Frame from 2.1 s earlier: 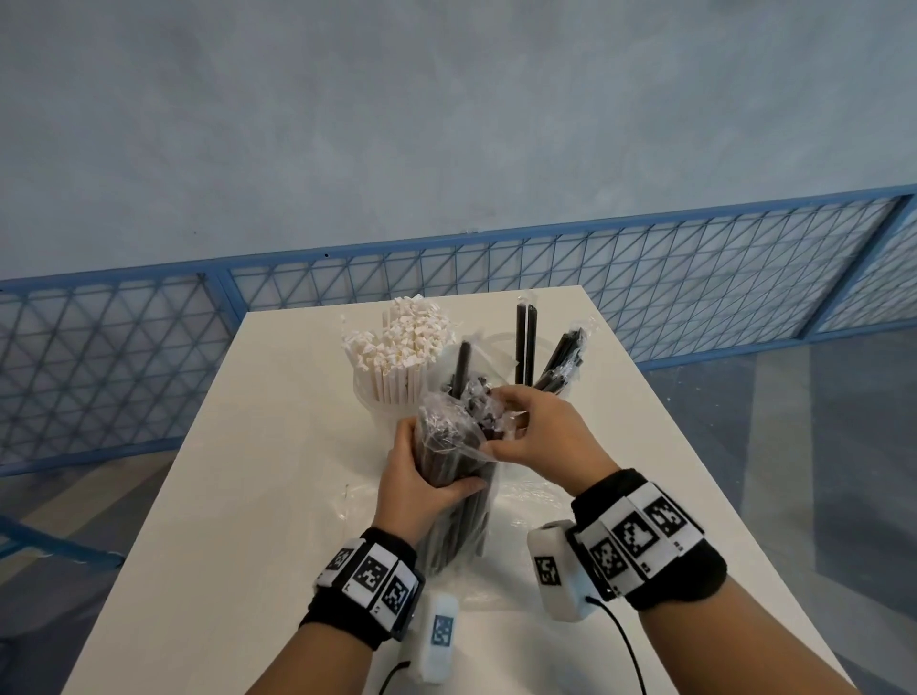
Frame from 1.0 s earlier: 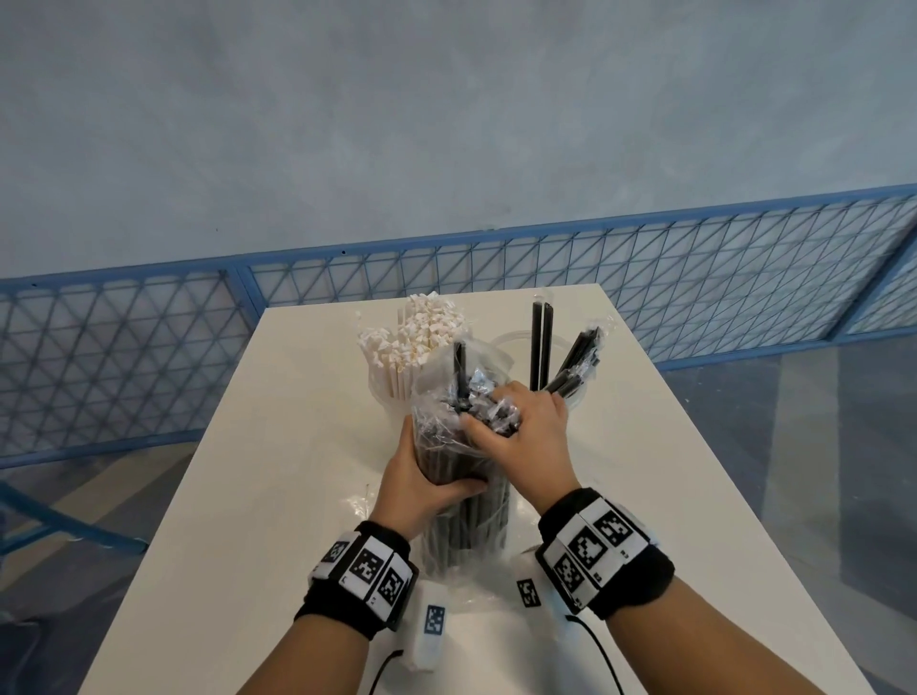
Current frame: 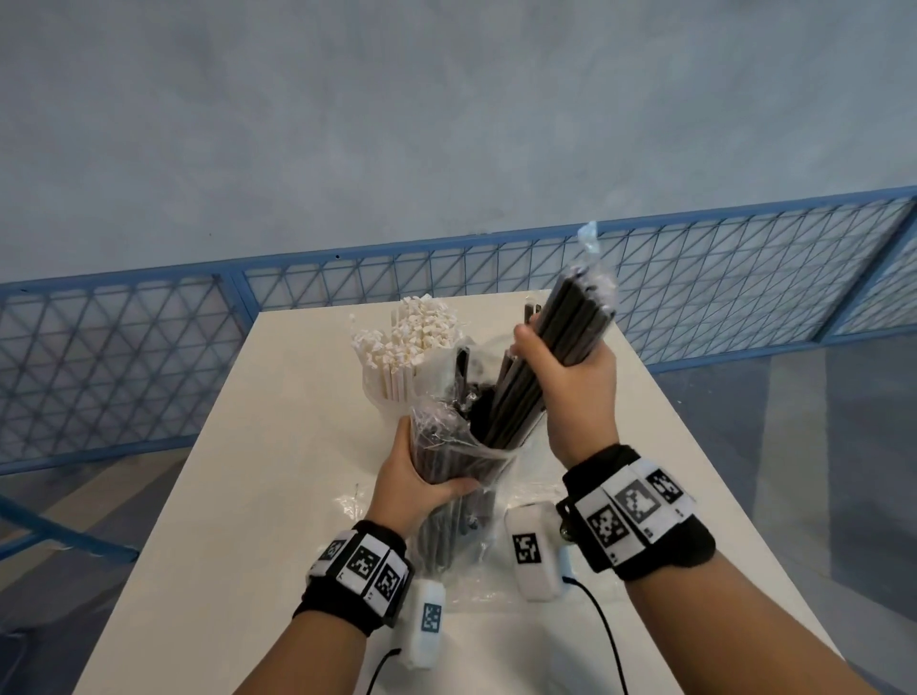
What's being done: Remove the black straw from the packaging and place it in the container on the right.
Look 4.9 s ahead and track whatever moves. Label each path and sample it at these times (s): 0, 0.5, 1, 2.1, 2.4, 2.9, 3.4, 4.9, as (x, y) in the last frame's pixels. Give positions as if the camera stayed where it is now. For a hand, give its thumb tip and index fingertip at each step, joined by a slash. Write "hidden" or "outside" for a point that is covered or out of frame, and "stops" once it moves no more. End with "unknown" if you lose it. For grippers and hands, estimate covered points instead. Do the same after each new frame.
clear plastic straw bag: (456, 483) (444, 471) (440, 460) (442, 452) (441, 454) (436, 466) (433, 470) (438, 478)
bunch of wrapped black straws: (547, 361) (596, 339) (654, 313) (542, 357) (534, 353) stops
left hand: (480, 486)/(442, 416) (464, 472)/(421, 411) (458, 463)/(410, 410) (461, 469)/(418, 415) (460, 468)/(416, 417) (456, 476)/(409, 415) (452, 483)/(406, 425) (453, 472)/(425, 426)
right hand: (514, 331)/(525, 329) (620, 279)/(621, 282) (679, 263)/(683, 271) (556, 350)/(540, 330) (519, 330)/(518, 318) (452, 410)/(458, 365) (430, 434)/(438, 398) (438, 391)/(451, 357)

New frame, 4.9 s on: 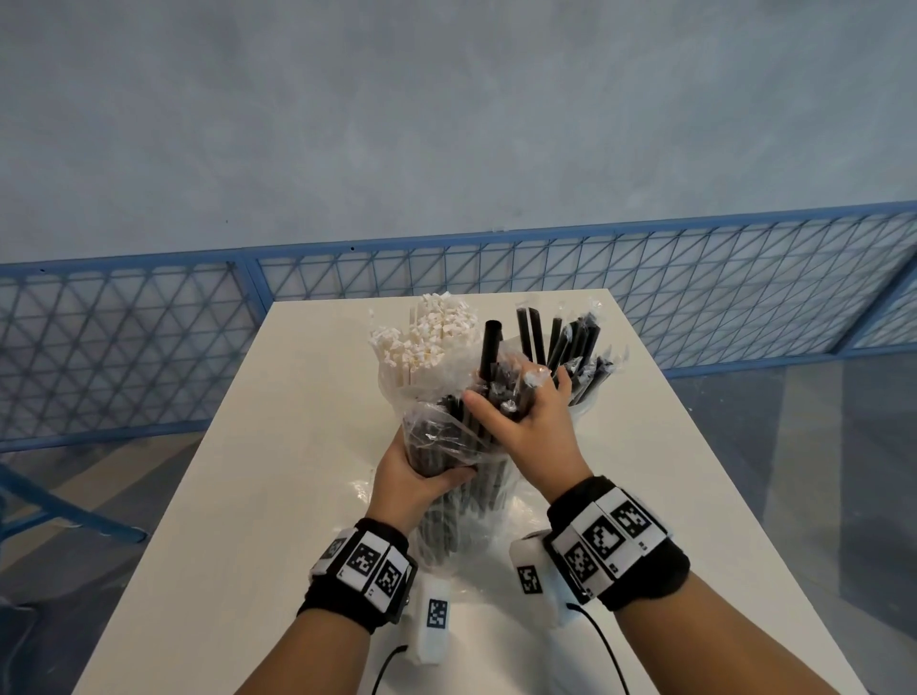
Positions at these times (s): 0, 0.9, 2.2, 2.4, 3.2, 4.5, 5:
clear plastic straw bag: (453, 480) (461, 478) (472, 461) (471, 464) (459, 462) (431, 453) (431, 456)
bunch of wrapped black straws: (499, 416) (513, 399) (526, 398) (524, 394) (535, 380) (596, 316) (557, 338)
left hand: (468, 475)/(441, 427) (487, 474)/(438, 402) (445, 361)/(435, 356) (433, 396)/(440, 350) (466, 450)/(448, 421) (432, 438)/(413, 419) (431, 439)/(415, 419)
right hand: (462, 394)/(474, 359) (494, 359)/(506, 344) (520, 358)/(531, 347) (513, 351)/(522, 337) (503, 373)/(519, 343) (582, 282)/(599, 272) (532, 326)/(549, 318)

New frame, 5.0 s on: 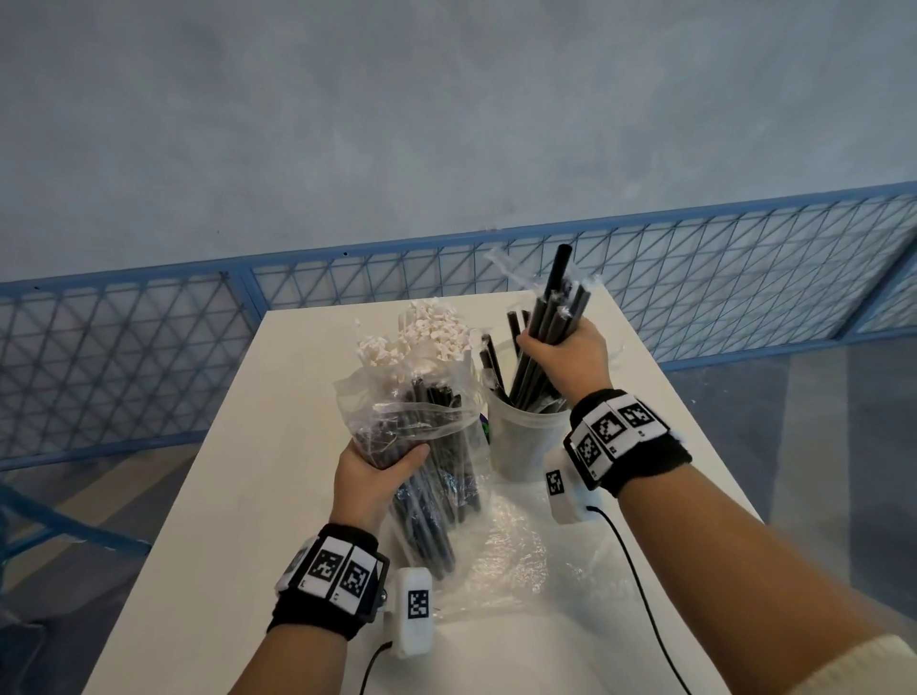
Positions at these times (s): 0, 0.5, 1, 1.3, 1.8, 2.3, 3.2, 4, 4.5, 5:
clear plastic straw bag: (423, 466) (422, 466) (425, 466) (430, 471) (438, 477) (443, 489) (442, 491) (443, 489) (439, 487) (430, 483)
bunch of wrapped black straws: (547, 341) (535, 372) (542, 358) hidden hidden hidden hidden hidden hidden hidden
bunch of wrapped black straws: hidden hidden hidden hidden hidden hidden (471, 463) (489, 436) (496, 430) (569, 361)
left hand: (423, 449)/(405, 429) (423, 449)/(405, 429) (424, 450)/(407, 429) (430, 455)/(419, 435) (448, 465)/(426, 435) (456, 485)/(428, 430) (448, 467)/(429, 431) (451, 463)/(435, 442) (448, 457)/(439, 444) (434, 447)/(424, 439)
right hand: (521, 330)/(539, 320) (519, 314)/(502, 306) (498, 365)/(505, 342) (472, 382)/(467, 376) (467, 395)/(472, 386) (432, 472)/(441, 423) (439, 451)/(443, 421) (462, 422)/(463, 392) (442, 427)/(471, 418) (595, 287)/(602, 290)

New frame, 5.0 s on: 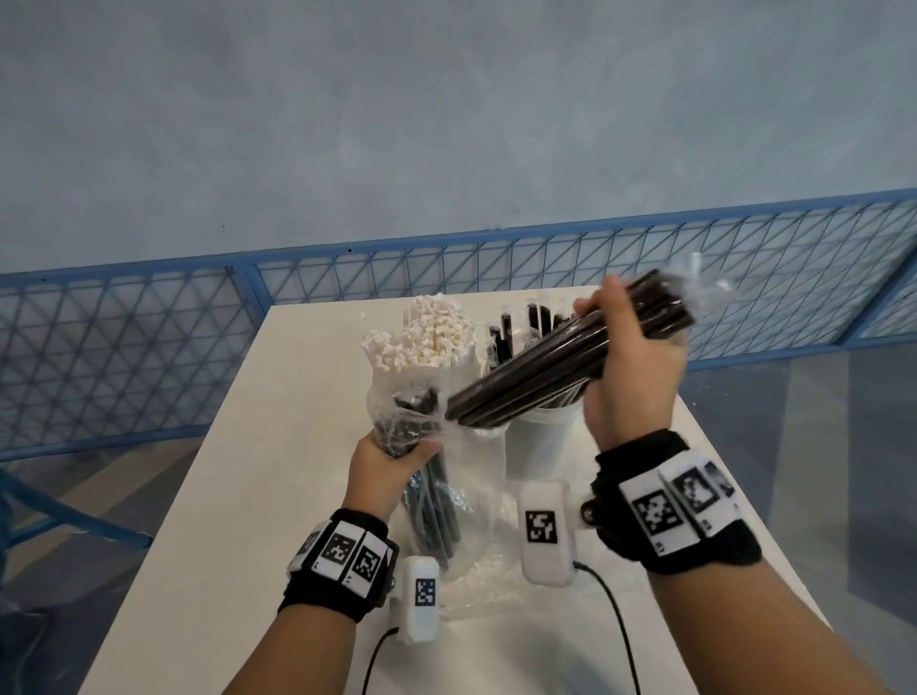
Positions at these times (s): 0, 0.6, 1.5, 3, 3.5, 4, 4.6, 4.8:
clear plastic straw bag: (433, 476) (426, 466) (439, 460) (472, 478) (462, 486) (472, 448) (415, 461) (411, 426)
bunch of wrapped black straws: (573, 355) (612, 315) (543, 353) hidden hidden hidden hidden hidden
bunch of wrapped black straws: (424, 480) (419, 477) (425, 475) (476, 492) (482, 453) (527, 393) (626, 314) (580, 314)
left hand: (437, 440)/(427, 433) (425, 438)/(414, 431) (436, 439)/(425, 426) (445, 420)/(449, 425) (406, 443)/(402, 427) (436, 432)/(449, 459) (356, 436)/(386, 464) (358, 427)/(393, 453)
right hand: (600, 283)/(606, 285) (627, 246)/(656, 240) (520, 357)/(518, 329) (441, 415)/(443, 408) (464, 415)/(459, 402) (560, 299)/(557, 288) (708, 227)/(730, 227) (600, 237)/(631, 217)

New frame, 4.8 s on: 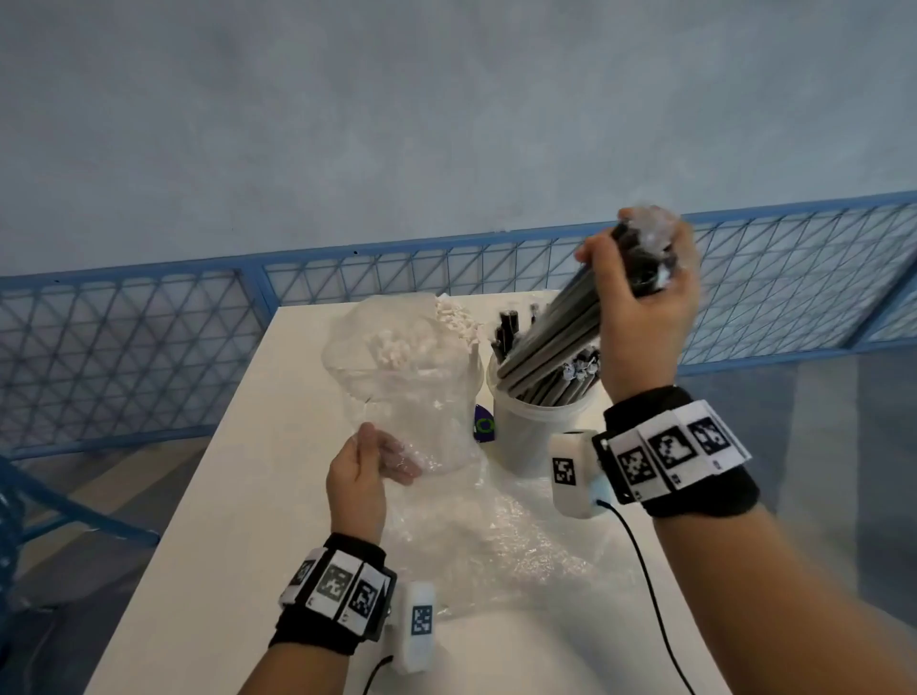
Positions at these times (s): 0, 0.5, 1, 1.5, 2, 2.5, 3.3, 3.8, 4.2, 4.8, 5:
clear plastic straw bag: (415, 423) (429, 420) (417, 430) (437, 445) (502, 533) (520, 529) (522, 555) (492, 534) (503, 542) (522, 553) (534, 547)
bunch of wrapped black straws: (580, 312) (530, 342) (519, 363) hidden hidden hidden hidden hidden hidden hidden hidden
left hand: (363, 424)/(398, 450) (375, 418)/(415, 440) (360, 428)/(404, 440) (371, 455)/(426, 450) (416, 479)/(360, 452) (400, 472)/(395, 500) (473, 476)/(456, 497) (525, 516)/(518, 479) (512, 581)/(498, 516) (484, 569)/(440, 483) (503, 477)/(474, 424)
right hand: (600, 237)/(630, 218) (517, 290)/(528, 264) (494, 368)/(530, 311) (544, 478)/(528, 476) (592, 503)/(583, 485) (628, 509)/(625, 488) (531, 582)/(538, 524) (517, 568)/(535, 517) (517, 589)/(534, 519) (590, 644)/(594, 523) (564, 588)/(582, 492)

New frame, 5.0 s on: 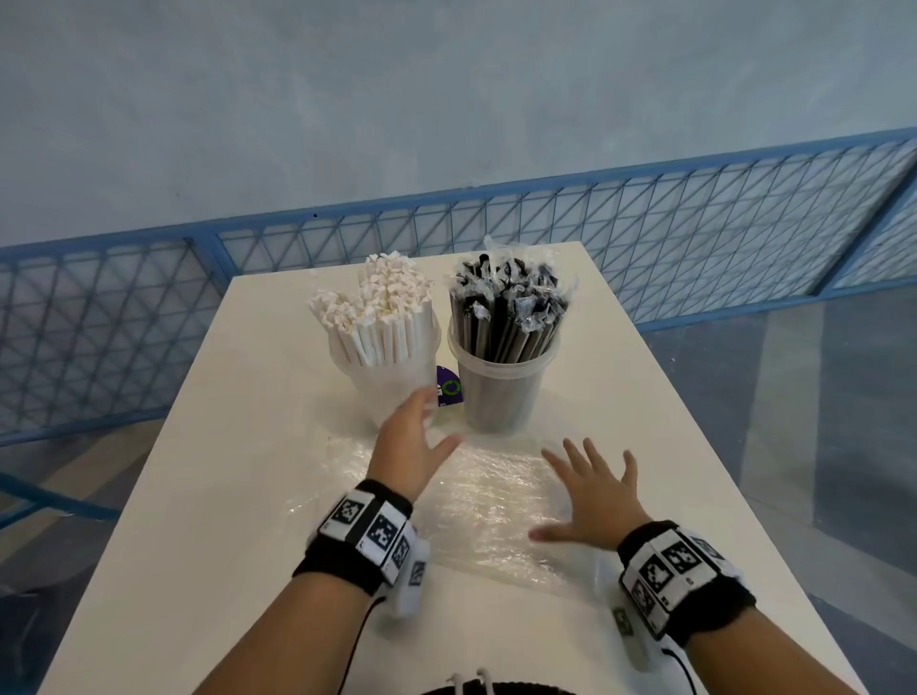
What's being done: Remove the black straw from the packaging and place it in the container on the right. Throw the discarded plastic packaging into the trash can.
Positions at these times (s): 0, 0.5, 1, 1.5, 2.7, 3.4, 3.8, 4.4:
clear plastic straw bag: (480, 509) (480, 509) (480, 509) (480, 509) (480, 509) (461, 506) (439, 555) (303, 481)
large bundle of wrapped black straws: (506, 315) (511, 313) (512, 277) (507, 307) (504, 316) (513, 315) stops
flat empty clear plastic bag: (430, 509) (430, 509) (430, 509) (430, 509) (430, 509) (427, 504) (417, 557) (317, 516)
left hand: (462, 438)/(432, 387) (508, 366)/(468, 288) (516, 306)/(478, 239) (514, 343)/(482, 290) (519, 351)/(471, 285) (457, 496)/(454, 421) (439, 494)/(448, 468) (269, 451)/(148, 427)
right hand: (521, 542)/(545, 449) (504, 353)/(518, 296) (497, 288)/(537, 219) (493, 321)/(530, 259) (476, 264)/(493, 227) (469, 480)/(469, 423) (461, 521)/(455, 465) (364, 450)/(370, 451)

